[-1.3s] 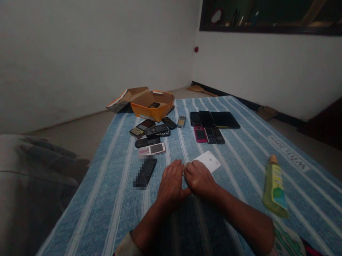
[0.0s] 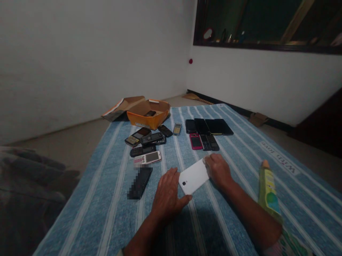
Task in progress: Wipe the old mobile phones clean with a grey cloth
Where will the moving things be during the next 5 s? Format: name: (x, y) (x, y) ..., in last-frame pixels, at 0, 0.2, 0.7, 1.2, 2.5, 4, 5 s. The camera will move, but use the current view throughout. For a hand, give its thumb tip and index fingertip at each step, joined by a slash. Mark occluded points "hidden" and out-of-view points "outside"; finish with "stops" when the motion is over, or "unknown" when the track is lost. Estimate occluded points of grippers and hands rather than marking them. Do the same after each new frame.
white smartphone: (195, 176) (194, 176) (194, 175) (193, 176) (195, 173) (192, 176) (202, 169)
small grey cloth: (205, 160) (202, 162) (206, 160) (200, 162) (199, 181) (197, 156) (176, 172)
left hand: (187, 197)/(181, 175) (186, 197)/(181, 175) (185, 196)/(181, 175) (185, 195)/(181, 174) (184, 192)/(180, 174) (185, 194)/(180, 174) (183, 191)/(173, 166)
right hand: (207, 162)/(205, 163) (204, 164)/(202, 164) (209, 162)/(206, 165) (201, 166)/(199, 166) (202, 188)/(196, 187) (197, 161)/(195, 164) (180, 174)/(176, 175)

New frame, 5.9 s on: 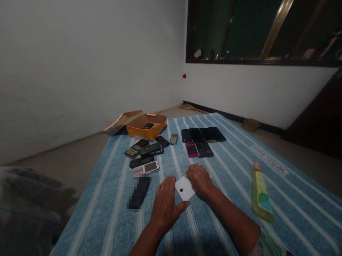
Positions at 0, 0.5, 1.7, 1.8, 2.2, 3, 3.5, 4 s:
small grey cloth: (187, 173) (187, 175) (190, 172) (186, 175) (193, 168) (192, 170) (200, 174) (204, 179)
right hand: (190, 176)/(187, 178) (189, 178)/(186, 180) (193, 174)/(190, 177) (190, 177)/(186, 180) (197, 169)/(192, 171) (196, 171)/(191, 173) (206, 179)/(197, 176) (213, 187)/(201, 179)

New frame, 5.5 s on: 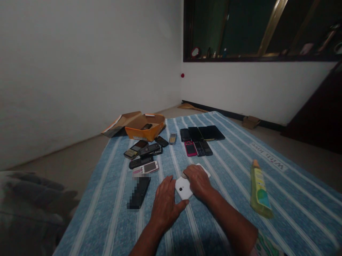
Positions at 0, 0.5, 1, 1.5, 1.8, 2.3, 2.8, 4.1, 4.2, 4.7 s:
white smartphone: (187, 185) (190, 183) (191, 181) (192, 180) (192, 181) (193, 179) (192, 180) (195, 176) stops
small grey cloth: (184, 174) (194, 170) (203, 177) (190, 189) (198, 182) (188, 191) (205, 177) (186, 184) (186, 185) (186, 187)
right hand: (189, 176)/(185, 178) (199, 171)/(193, 171) (212, 186)/(201, 177) (192, 199)/(187, 192) (202, 187)/(198, 189) (191, 199)/(187, 199) (209, 188)/(200, 179) (188, 189)/(186, 178) (188, 190)/(185, 179) (189, 190)/(186, 186)

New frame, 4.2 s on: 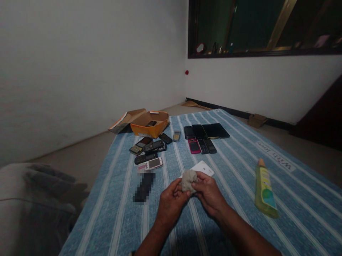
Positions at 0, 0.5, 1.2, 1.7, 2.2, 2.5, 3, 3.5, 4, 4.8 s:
small grey cloth: (189, 181) (189, 183) (188, 187) (189, 189) (187, 190) (185, 188) (186, 190) (186, 188) (187, 190) (186, 194)
left hand: (191, 192)/(186, 180) (190, 195)/(185, 181) (185, 194)/(186, 186) (187, 196)/(185, 181) (187, 193)/(185, 186) (183, 189)/(180, 184) (183, 189)/(184, 183) (184, 187)/(182, 181) (185, 190)/(185, 184) (184, 188)/(183, 187)
right hand: (191, 186)/(188, 175) (192, 185)/(189, 182) (192, 191)/(188, 189) (191, 190)/(185, 190) (189, 191)/(184, 194) (191, 186)/(190, 178) (188, 193)/(183, 186) (190, 191)/(186, 189) (189, 194)/(185, 197) (186, 198)/(188, 195)

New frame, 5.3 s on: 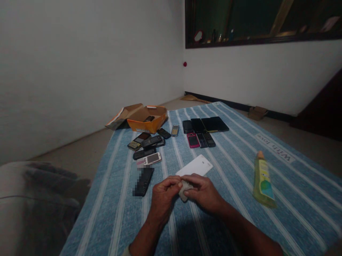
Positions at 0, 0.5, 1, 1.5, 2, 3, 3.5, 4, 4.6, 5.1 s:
white smartphone: (196, 168) (196, 168) (196, 168) (196, 168) (196, 168) (196, 168) (192, 173) (194, 170) (188, 174) (190, 173)
small grey cloth: (185, 190) (186, 191) (188, 179) (188, 180) (187, 183) (188, 186) (206, 165) (185, 182) (190, 167) (197, 156)
left hand: (182, 185)/(181, 187) (184, 184)/(178, 179) (187, 187)/(183, 185) (183, 182)/(184, 182) (183, 185)/(181, 187) (182, 186)/(184, 192) (180, 187)/(179, 177) (185, 189)/(182, 176) (183, 189)/(178, 172) (183, 189)/(178, 171)
right hand: (184, 195)/(179, 179) (184, 195)/(183, 189) (190, 183)/(191, 180) (190, 183)/(190, 181) (189, 188)/(187, 183) (187, 191)/(190, 186) (209, 168)/(205, 171) (189, 187)/(187, 190) (192, 171)/(191, 174) (199, 159)/(197, 162)

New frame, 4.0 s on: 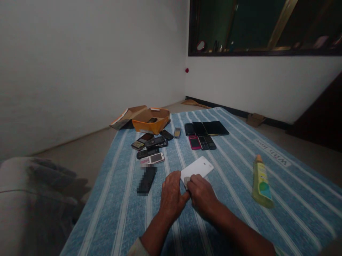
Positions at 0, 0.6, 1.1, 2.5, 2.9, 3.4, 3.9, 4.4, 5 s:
white smartphone: (197, 169) (191, 173) (193, 172) (190, 174) (194, 171) (194, 171) (196, 171) stops
small grey cloth: (187, 181) (192, 167) (199, 157) (192, 160) (201, 167) (205, 164) (204, 155) (212, 162) (189, 157)
left hand: (187, 189)/(184, 176) (185, 188)/(181, 172) (185, 188)/(180, 171) (184, 187)/(177, 169) (185, 188)/(180, 170) (186, 188)/(180, 170) (187, 187)/(185, 170) (187, 186)/(184, 166) (188, 186)/(188, 167)
right hand: (191, 187)/(188, 190) (194, 171)/(192, 174) (200, 161)/(198, 164) (194, 164)/(192, 166) (203, 172)/(200, 173) (209, 167)/(204, 169) (205, 155)/(202, 157) (215, 164)/(212, 168) (193, 160)/(191, 165)

